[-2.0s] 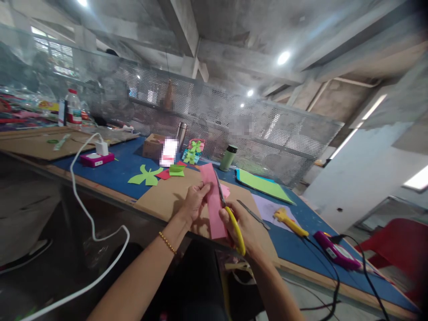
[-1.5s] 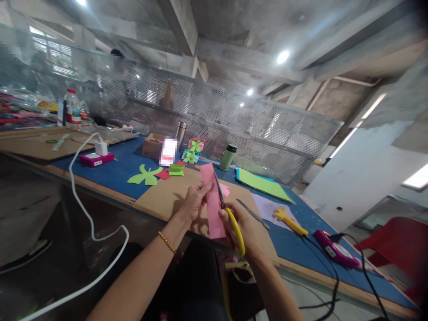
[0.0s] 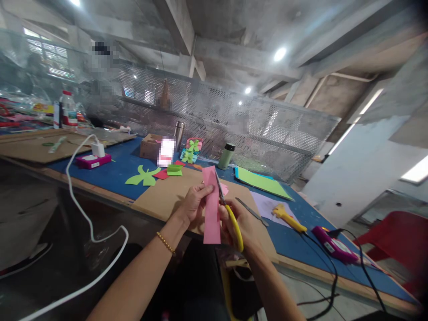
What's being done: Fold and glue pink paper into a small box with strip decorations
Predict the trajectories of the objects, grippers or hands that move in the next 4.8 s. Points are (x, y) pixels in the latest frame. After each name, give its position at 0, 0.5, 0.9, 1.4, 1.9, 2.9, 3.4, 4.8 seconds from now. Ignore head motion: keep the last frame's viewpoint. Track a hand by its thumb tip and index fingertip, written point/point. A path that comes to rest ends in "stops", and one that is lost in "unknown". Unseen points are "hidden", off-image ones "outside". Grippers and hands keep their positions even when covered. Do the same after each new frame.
pink paper strip: (212, 204) (213, 206) (214, 207) (214, 208) (215, 210) (221, 201) (215, 194) (195, 187)
yellow and red scissors: (227, 208) (228, 209) (229, 208) (230, 209) (232, 206) (236, 210) (260, 216) (254, 197)
left hand: (216, 186)/(215, 190) (219, 188)/(217, 191) (220, 190)/(219, 193) (222, 192)/(221, 194) (222, 193)/(222, 194) (224, 199)/(223, 200) (219, 194)/(216, 192) (196, 182)/(192, 186)
right hand: (217, 208)/(217, 207) (217, 208)/(218, 209) (218, 206)/(218, 206) (219, 206)/(219, 208) (225, 201)/(223, 204) (225, 206)/(231, 196) (249, 213)/(250, 211) (229, 212)/(234, 218)

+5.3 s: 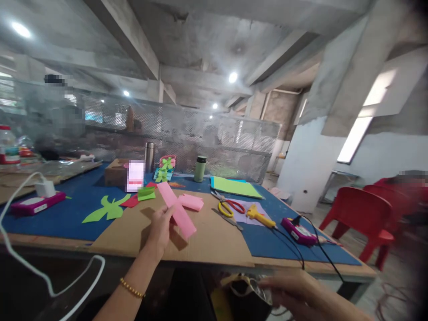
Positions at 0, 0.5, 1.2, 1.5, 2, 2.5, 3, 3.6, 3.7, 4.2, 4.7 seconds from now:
pink paper strip: (176, 210) (180, 212) (183, 210) (184, 210) (184, 210) (190, 214) (188, 211) (186, 209) (187, 209) (193, 204) (196, 214)
left hand: (179, 207)/(176, 211) (184, 210)/(179, 219) (187, 209)/(184, 216) (189, 212)/(185, 218) (192, 214)/(188, 217) (194, 215)/(192, 221) (192, 215)/(190, 222) (191, 212)/(187, 223) (191, 212)/(187, 222) (154, 192)/(150, 185) (192, 207)/(199, 204)
right hand: (265, 281)/(256, 291) (199, 202)/(202, 209) (205, 199)/(210, 207) (205, 199)/(209, 207) (205, 200)/(210, 209) (205, 199)/(210, 208) (204, 199)/(208, 208) (198, 201)/(202, 212) (196, 204)/(202, 215) (196, 205)/(204, 213) (194, 214)/(206, 216)

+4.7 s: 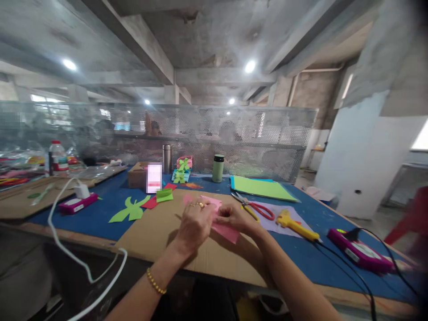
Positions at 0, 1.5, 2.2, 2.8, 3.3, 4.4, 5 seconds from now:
pink paper strip: (213, 220) (213, 228) (209, 229) (210, 235) (206, 230) stops
left hand: (208, 212)/(215, 209) (209, 233)/(212, 232) (210, 246)/(213, 239) (202, 233)/(208, 216) (201, 226)/(209, 225) (197, 255)/(195, 237) (216, 254)/(207, 231)
right hand: (211, 219)/(224, 222) (223, 226)/(232, 228) (221, 226)/(223, 231) (218, 231)/(217, 232) (250, 186)/(243, 190) (217, 258)/(218, 240) (221, 254)/(222, 244)

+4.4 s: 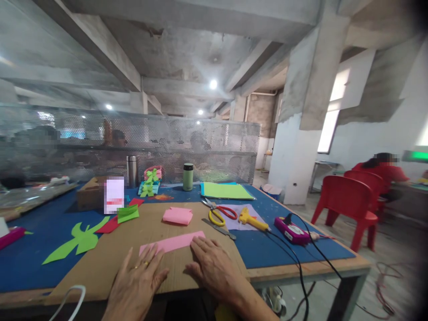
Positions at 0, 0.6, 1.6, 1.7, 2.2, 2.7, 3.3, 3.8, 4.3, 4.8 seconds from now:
pink paper strip: (173, 243) (173, 244) (174, 244) (173, 244) (177, 252) stops
metal knife: (220, 229) (220, 229) (220, 240) (221, 243) (224, 251) (228, 256) (241, 253) (233, 259) (228, 261) (225, 263)
left hand: (166, 271)/(164, 251) (186, 264)/(177, 242) (184, 268)/(182, 246) (184, 268)/(181, 246) (179, 273)/(180, 259) (196, 257)/(193, 256) (197, 256)/(196, 246) (194, 256)/(194, 244) (195, 257)/(196, 246) (192, 253)/(200, 249)
right hand: (186, 267)/(187, 249) (191, 263)/(191, 251) (227, 244)/(225, 248) (228, 247)/(227, 252) (233, 253)/(234, 259) (237, 261)/(238, 262) (247, 263)/(244, 266) (241, 266)/(234, 261) (235, 267)/(226, 262) (228, 264)/(217, 261)

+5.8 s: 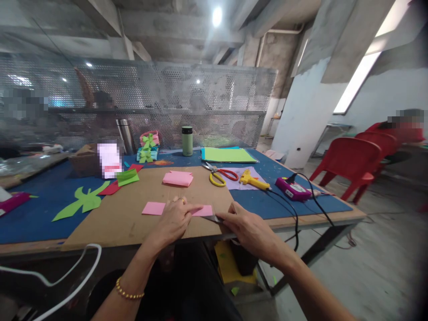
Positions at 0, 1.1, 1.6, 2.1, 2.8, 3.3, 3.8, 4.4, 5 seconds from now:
right hand: (228, 221)/(215, 220) (222, 220)/(213, 221) (226, 224)/(219, 224) (221, 225)/(215, 224) (219, 222)/(215, 220) stops

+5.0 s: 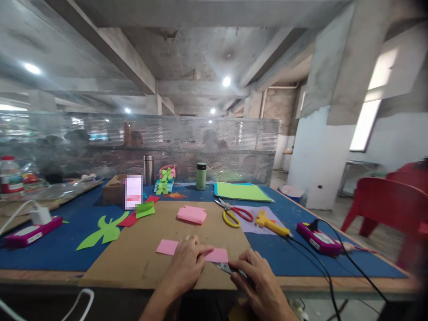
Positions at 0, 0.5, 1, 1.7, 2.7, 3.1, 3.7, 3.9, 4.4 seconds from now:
metal knife: (231, 270) (230, 271) (229, 271) (230, 271) (228, 275) (230, 276) (232, 276) (228, 274) (224, 275)
left hand: (203, 252)/(216, 248) (203, 252)/(215, 248) (202, 252)/(214, 247) (202, 253)/(214, 248) (181, 266)/(186, 250) (184, 282)/(190, 257) stops
right hand: (232, 270)/(226, 269) (231, 273)/(227, 272) (232, 274)/(227, 272) (231, 274)/(229, 275) (231, 274)/(227, 276) (233, 275)/(229, 277) (235, 279)/(229, 279) (232, 277)/(227, 276) (232, 283)/(226, 282)

